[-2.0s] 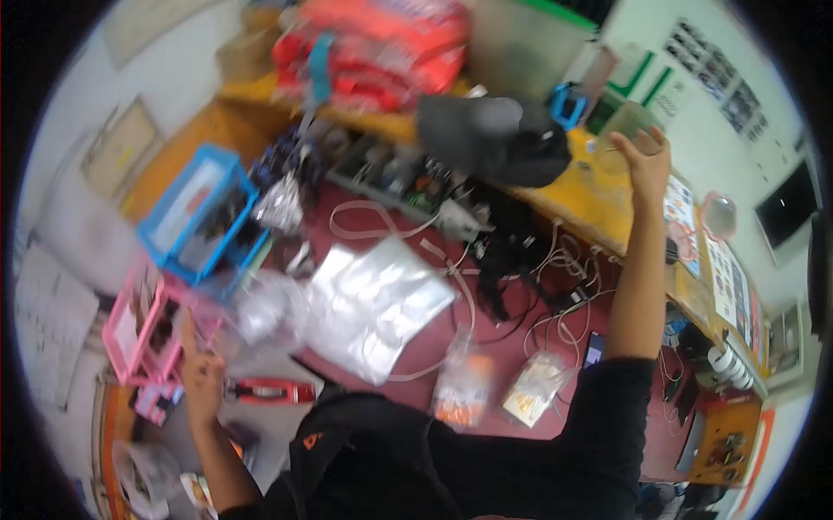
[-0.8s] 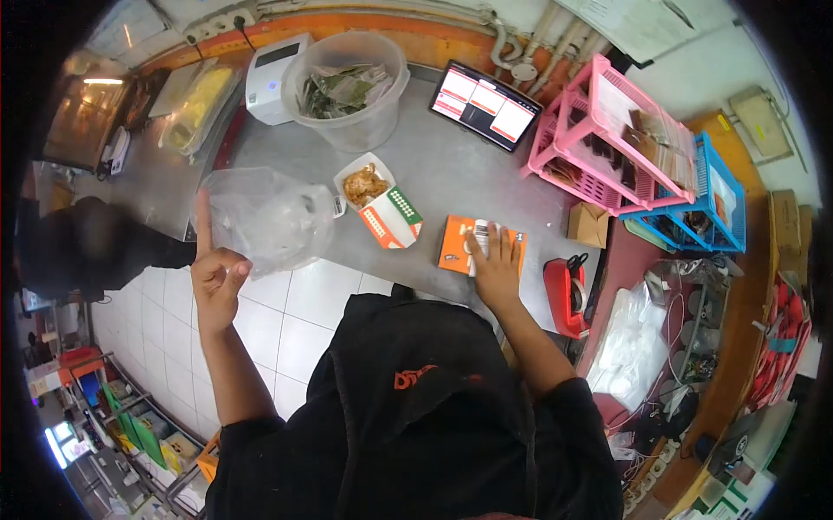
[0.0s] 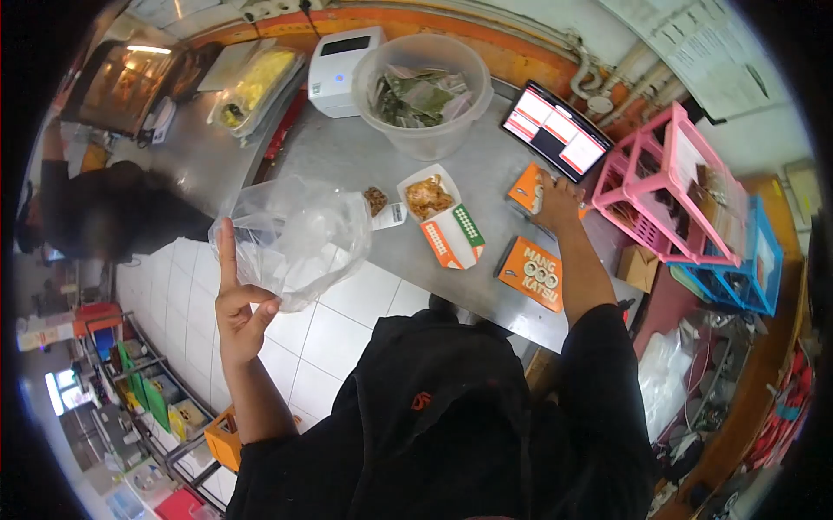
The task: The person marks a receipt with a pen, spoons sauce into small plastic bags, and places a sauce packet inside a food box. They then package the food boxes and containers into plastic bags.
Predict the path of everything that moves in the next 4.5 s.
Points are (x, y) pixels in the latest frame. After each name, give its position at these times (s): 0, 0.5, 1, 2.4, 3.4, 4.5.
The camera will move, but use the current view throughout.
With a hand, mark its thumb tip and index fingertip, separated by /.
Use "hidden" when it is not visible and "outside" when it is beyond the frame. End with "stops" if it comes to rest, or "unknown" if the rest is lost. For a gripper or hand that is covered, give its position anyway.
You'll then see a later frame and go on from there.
clear plastic carrier bag: (294, 240) (297, 268) (471, 267) (504, 306) (500, 310) (573, 335)
orange food box with taped receipt: (544, 195) (547, 199) (547, 199) (547, 199) (532, 254) (562, 334)
orange Mang Katsu food box: (534, 273) (534, 273) (548, 283) (539, 291) (525, 306) hidden
white, orange and green chicken box: (441, 217) (421, 216) hidden (419, 206) stops
left hand: (278, 301)/(275, 303) (292, 310)/(289, 309) (408, 318)/(411, 305) (483, 321)/(485, 309) (488, 249)/(478, 280) (618, 285)/(613, 276)
right hand: (530, 216)/(543, 167) (435, 211)/(457, 193) (544, 310)/(565, 264) (568, 310)/(558, 280) (522, 304)/(561, 236) (578, 395)/(581, 382)

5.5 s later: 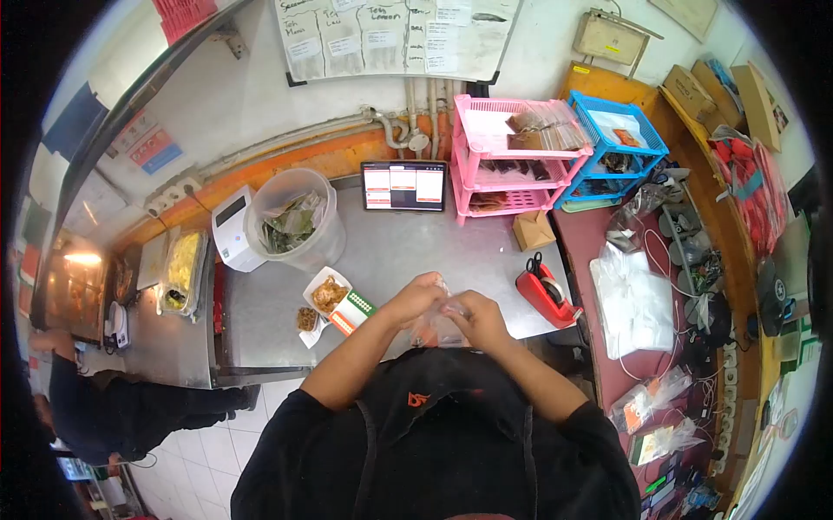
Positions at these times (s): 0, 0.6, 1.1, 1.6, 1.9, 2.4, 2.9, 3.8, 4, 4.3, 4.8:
clear plastic carrier bag: (439, 322) (454, 307) (461, 305) (475, 317) (576, 374) (688, 480) (648, 509) hidden hidden hidden hidden
orange food box with taped receipt: (439, 331) (454, 309) (455, 313) (465, 322) (568, 375) (695, 479) (652, 511) hidden hidden hidden hidden
white, orange and green chicken box: (338, 302) (338, 302) (338, 302) (338, 302) (338, 302) (338, 302) (338, 302) (338, 302) (338, 302) (338, 302) (350, 287)
left hand: (448, 287)/(442, 287) (443, 252)/(438, 264) (473, 285)/(479, 273) (478, 276)/(468, 276) (607, 303)/(585, 307) (678, 498)/(682, 488) (653, 419)/(665, 398) (479, 372)/(475, 368) (345, 360)/(330, 359) (309, 339)/(296, 338) (317, 336)/(299, 330)
right hand: (450, 311)/(452, 301) (480, 350)/(483, 345) (473, 263)/(471, 269) (481, 295)/(488, 288) (587, 387)/(595, 383) (668, 484)/(676, 484) (663, 518)/(656, 514) (676, 401)/(684, 403) (598, 352)/(608, 343) (397, 331)/(401, 318) (386, 260)/(396, 252)

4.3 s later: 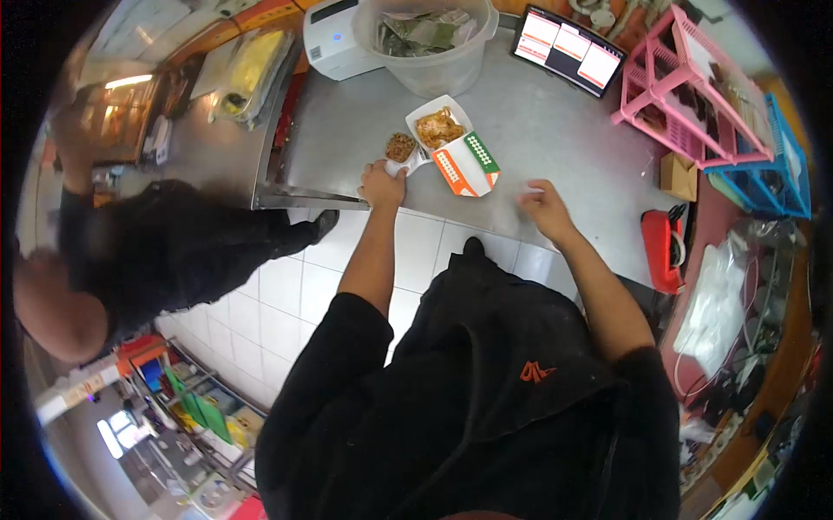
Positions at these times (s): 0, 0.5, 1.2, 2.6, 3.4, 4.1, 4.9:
white, orange and green chicken box: (453, 146) (480, 125) (488, 126) stops
white printed order receipt: (407, 164) (417, 161) (503, 203) (578, 212) (575, 214) (588, 224) (574, 218)
black pen: hidden hidden (681, 275) (608, 213) (600, 216) (606, 234) (602, 236)
left hand: (400, 167)/(383, 162) (410, 166)/(390, 154) (511, 224)/(510, 215) (566, 230)/(564, 199) (567, 235)/(565, 202) (579, 246)/(576, 211) (570, 234)/(566, 198)
right hand: (522, 198)/(530, 185) (538, 112)/(548, 109) (672, 269)/(674, 266) (602, 213)/(610, 211) (590, 218)/(598, 214) (597, 233)/(604, 229) (590, 233)/(596, 231)

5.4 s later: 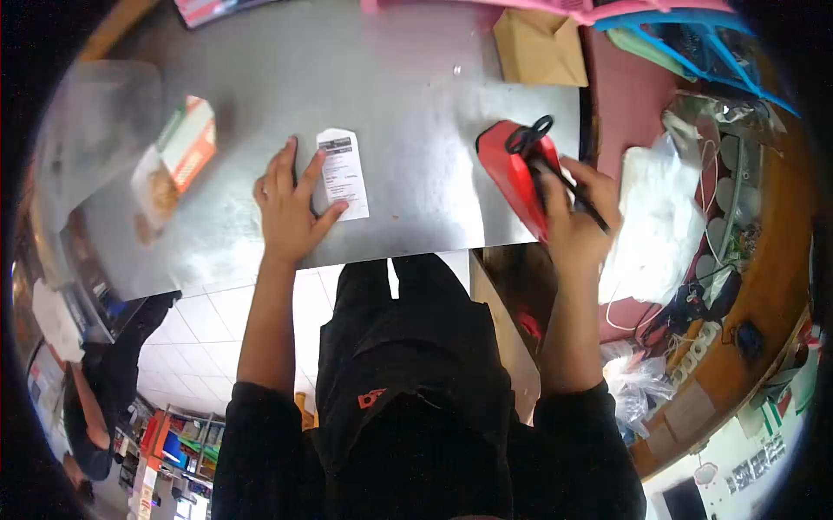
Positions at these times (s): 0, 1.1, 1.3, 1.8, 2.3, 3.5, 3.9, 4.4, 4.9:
white, orange and green chicken box: (174, 162) (174, 162) (174, 162) (183, 151) (275, 124) (308, 152) (302, 166) (278, 188) (307, 243)
small cup of brown sambal: (146, 227) (146, 227) (146, 227) (155, 220) (191, 210) stops
white printed order receipt: (342, 174) (470, 206) (482, 192) stops
left hand: (344, 199)/(328, 154) (108, 209)/(93, 200) (103, 210)/(93, 194) (155, 237)/(138, 206) (274, 109)/(246, 111) (286, 191)/(288, 179) (359, 196)/(322, 138) (331, 197)/(306, 148) (318, 237)/(255, 170)
right hand: (547, 185)/(577, 160) (425, 224)/(439, 199) (274, 201)/(278, 175) (223, 115)/(238, 85) (284, 90)/(306, 48) (329, 160)/(351, 110) (333, 137)/(329, 148) (338, 207)/(276, 125) (365, 263)/(330, 144)

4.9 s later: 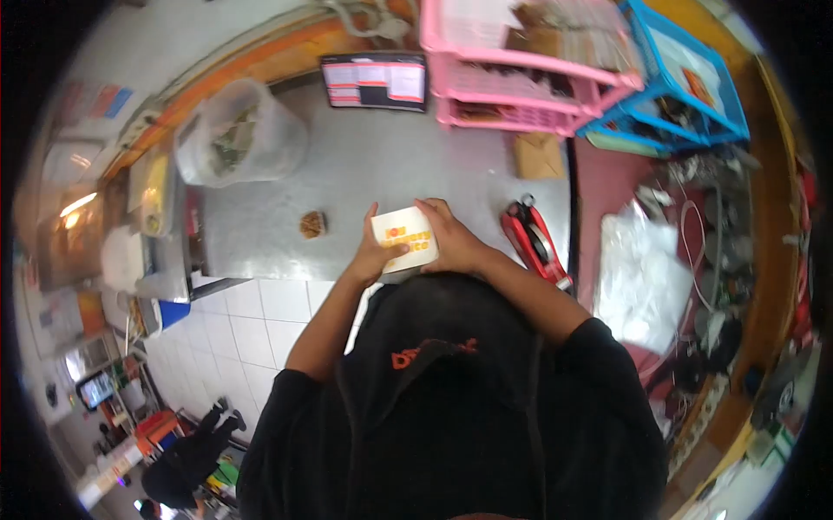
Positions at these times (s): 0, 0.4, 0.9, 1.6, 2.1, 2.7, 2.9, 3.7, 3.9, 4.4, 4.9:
white, orange and green chicken box: (405, 239) (439, 247) (467, 221) (437, 231) (364, 271) hidden hidden hidden hidden hidden hidden
left hand: (408, 243)/(378, 205) (441, 256)/(416, 228) (462, 218)/(448, 208) (425, 225)/(422, 222) (235, 374)/(236, 360) (148, 472)/(145, 463) (136, 458)/(135, 456) (108, 433)/(108, 431) (105, 427)/(106, 425) (97, 374)/(98, 373) (125, 365)/(127, 366)
right hand: (429, 261)/(424, 198) (556, 263)/(560, 265) (584, 278)/(583, 282) (464, 245)/(451, 231) (333, 292)/(335, 308) (164, 354)/(165, 356) (147, 388)/(148, 387) (148, 353)/(148, 348) (124, 374)/(124, 372) (113, 350)/(113, 349) (94, 333)/(94, 331)

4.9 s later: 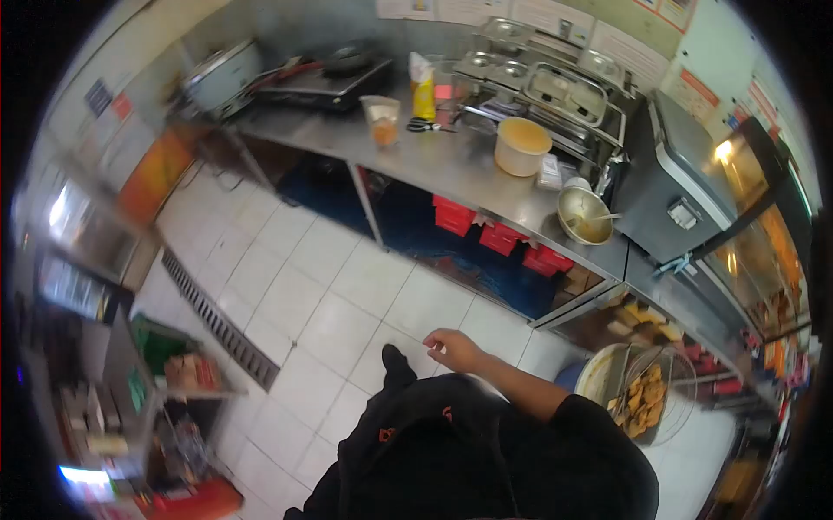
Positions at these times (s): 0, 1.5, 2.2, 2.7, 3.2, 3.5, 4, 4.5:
small clear zip bag: hidden (486, 123) (472, 98) (468, 97) (469, 99) (463, 92) (454, 78) (466, 64)
left hand: (348, 461)/(347, 465) (484, 125)/(487, 118) (473, 97)/(471, 97) (464, 98)/(462, 93) (462, 99)/(459, 95) (454, 89)/(451, 87) (445, 73)/(441, 79) (464, 53)/(460, 49)
right hand: (433, 348)/(430, 340) (535, 128)/(537, 126) (469, 102)/(475, 104) (469, 102)/(470, 103) (467, 104)/(474, 105) (471, 83)/(479, 72) (463, 72)/(460, 72) (468, 68)/(464, 76)

